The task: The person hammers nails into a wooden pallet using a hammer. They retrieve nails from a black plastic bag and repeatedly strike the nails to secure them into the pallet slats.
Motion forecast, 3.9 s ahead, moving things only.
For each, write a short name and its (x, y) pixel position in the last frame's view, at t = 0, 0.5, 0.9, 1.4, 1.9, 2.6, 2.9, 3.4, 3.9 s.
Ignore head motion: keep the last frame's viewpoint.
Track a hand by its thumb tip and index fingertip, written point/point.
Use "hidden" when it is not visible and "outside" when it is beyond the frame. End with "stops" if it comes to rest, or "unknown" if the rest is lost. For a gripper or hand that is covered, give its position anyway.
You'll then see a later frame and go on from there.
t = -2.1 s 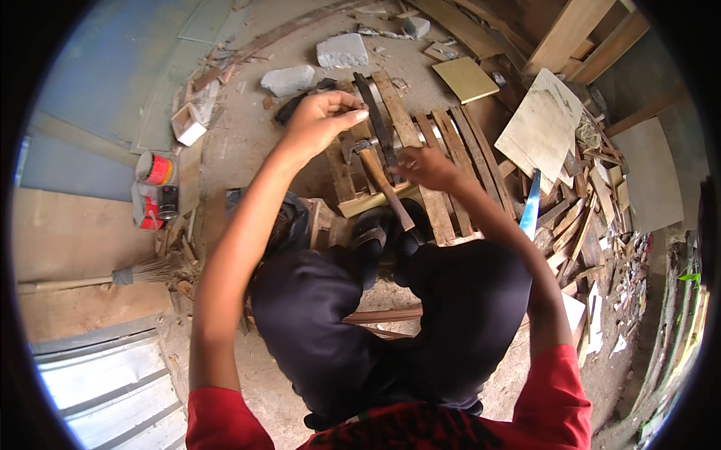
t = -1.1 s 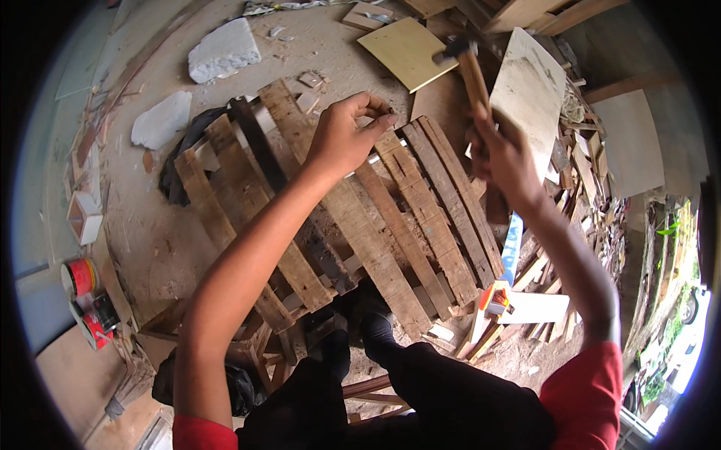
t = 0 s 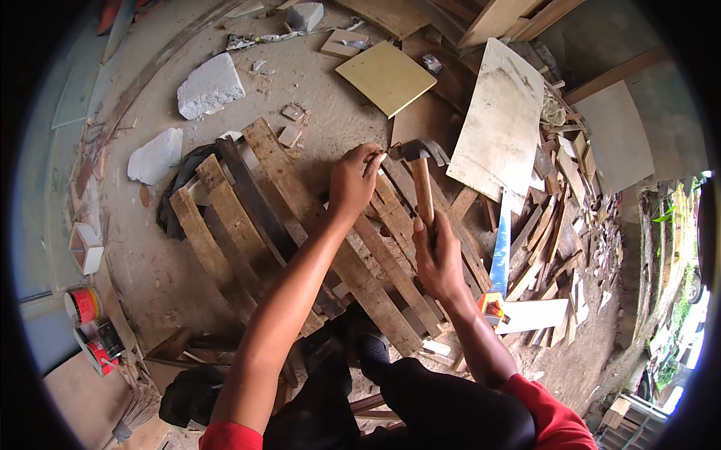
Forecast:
claw hammer with wooden handle: (424, 193) (418, 180) (418, 184) (420, 184) (427, 181) (422, 180) (420, 180) (434, 179) (427, 177)
right hand: (419, 223)/(423, 217) (416, 211)/(423, 200) (417, 213)/(423, 201) (417, 215)/(425, 208) (420, 212)/(429, 200) stops

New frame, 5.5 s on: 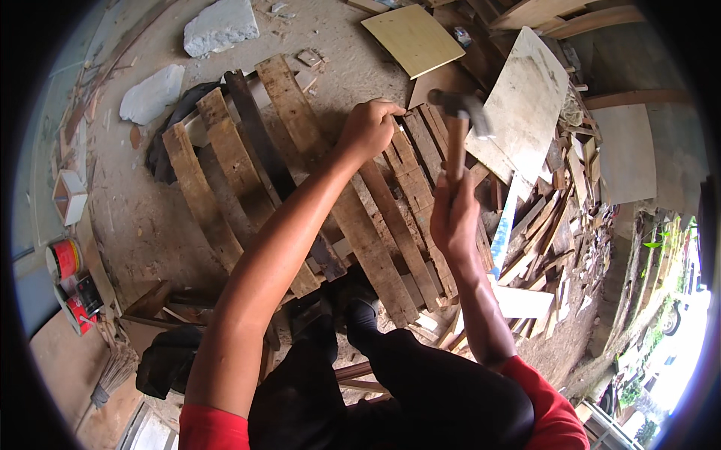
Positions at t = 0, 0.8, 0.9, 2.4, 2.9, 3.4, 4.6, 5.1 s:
claw hammer with wooden handle: (456, 151) (458, 156) (460, 158) (461, 156) (445, 144) (437, 147) (435, 145) (451, 148)

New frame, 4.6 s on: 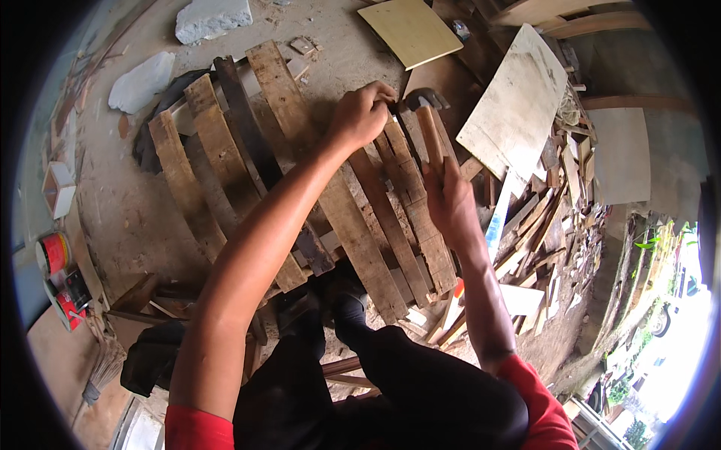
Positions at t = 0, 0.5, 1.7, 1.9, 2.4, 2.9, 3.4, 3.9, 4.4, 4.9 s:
claw hammer with wooden handle: (430, 141) (447, 144) (441, 133) (456, 133) (443, 129) (431, 140) (451, 141) (448, 136) (421, 139) (429, 139)
left hand: (380, 102)/(388, 95) (382, 94)/(392, 90) (379, 96)/(391, 94) (378, 98)/(390, 96) (380, 96)/(388, 93) (386, 97)/(395, 96) (384, 95)/(396, 93) (381, 100)/(391, 91) (379, 98)/(387, 84) (377, 91)/(380, 83)
right hand: (432, 170)/(438, 178) (432, 169)/(435, 173) (439, 157)/(441, 168) (437, 158)/(443, 164) (435, 157)/(437, 169) (427, 166)/(430, 176) (432, 163)/(440, 174) (431, 165)/(441, 173) (418, 169)/(430, 174) (423, 166)/(427, 174)

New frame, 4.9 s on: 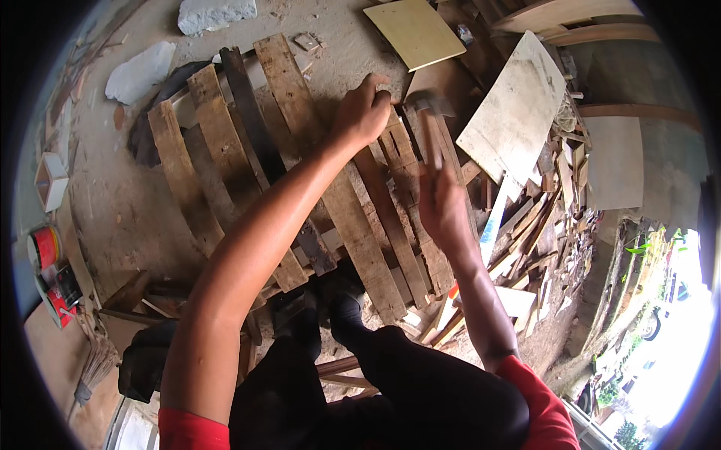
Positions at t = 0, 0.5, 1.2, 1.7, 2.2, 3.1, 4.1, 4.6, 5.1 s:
claw hammer with wooden handle: (433, 143) (461, 136) (410, 150) (383, 162) (391, 159) (366, 175) (342, 179) (359, 158) (358, 164)
left hand: (382, 93)/(385, 85) (381, 80)/(385, 86) (358, 61)/(378, 78) (297, 62)/(324, 76) (289, 56)/(310, 63) (291, 92)/(274, 63) (291, 96)/(269, 64) (294, 96)/(273, 65) (298, 96)/(276, 66)
right hand: (426, 170)/(428, 177) (438, 159)/(446, 167) (409, 184)/(421, 185) (385, 189)/(386, 181) (387, 187)/(387, 201) (364, 216)/(371, 209) (352, 210)/(367, 221) (369, 185)/(372, 204) (364, 200)/(365, 200)

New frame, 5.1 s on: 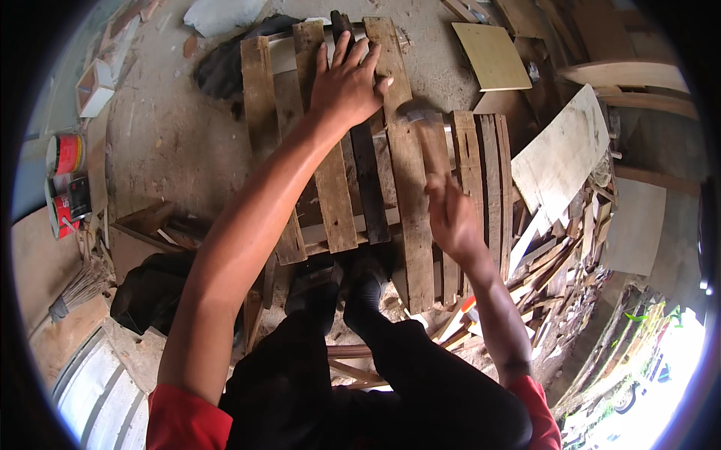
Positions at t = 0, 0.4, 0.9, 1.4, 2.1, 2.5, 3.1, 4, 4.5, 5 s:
claw hammer with wooden handle: (435, 152) (450, 152) (434, 162) (462, 153) (435, 148) (485, 146) (517, 159) (509, 117) (490, 78) (544, 111)
slatted wooden pallet: (389, 161) (389, 161) (389, 161) (389, 161) (389, 161) (389, 161) (387, 169) (376, 159) (361, 151) (361, 155)
left hand: (388, 77)/(375, 44) (392, 75)/(377, 41) (393, 72)/(383, 38) (394, 76)/(390, 40) (390, 72)/(388, 43) (396, 73)/(383, 46) (364, 71)/(379, 47) (320, 54)/(343, 31) (271, 54)/(289, 27) (306, 43)/(305, 30)
right hand: (435, 184)/(429, 188) (456, 177)/(441, 195) (450, 177)/(440, 197) (465, 177)/(449, 198) (461, 159)/(448, 191) (472, 168)/(481, 194) (506, 170)/(511, 170) (499, 130)/(506, 127) (481, 91)/(488, 81) (527, 137)/(534, 122)

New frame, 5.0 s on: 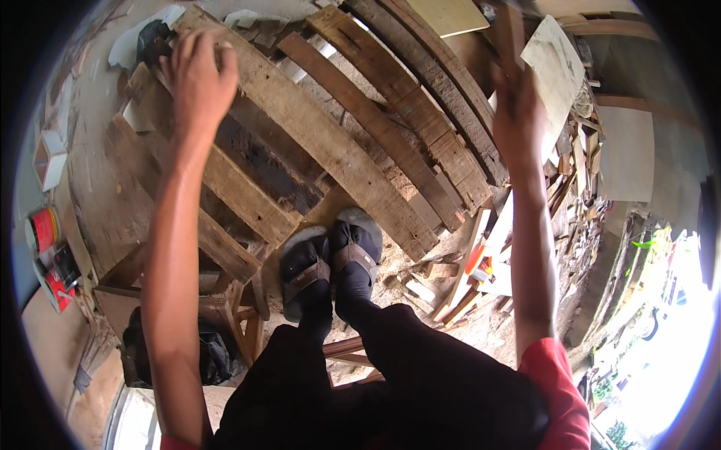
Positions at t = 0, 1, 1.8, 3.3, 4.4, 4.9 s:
claw hammer with wooden handle: (510, 45) hidden (423, 259) (423, 259) (423, 259) (430, 245)
slatted wooden pallet: (315, 141) (300, 126) (303, 82) (327, 118) (325, 131) (305, 117)
short wooden support board: (387, 268) (387, 268) (387, 268) (505, 197) (482, 201) (480, 200)
left hand: (223, 43)/(220, 30) (353, 173)/(420, 151) (371, 138)/(439, 96) (338, 160)/(409, 132) (350, 158)/(409, 136) (360, 178)/(403, 139)
right hand: (497, 79)/(501, 60) (454, 192)/(465, 170) (467, 243)/(473, 226) (475, 209)/(495, 189) (453, 197)/(466, 183) (425, 255)/(436, 245)

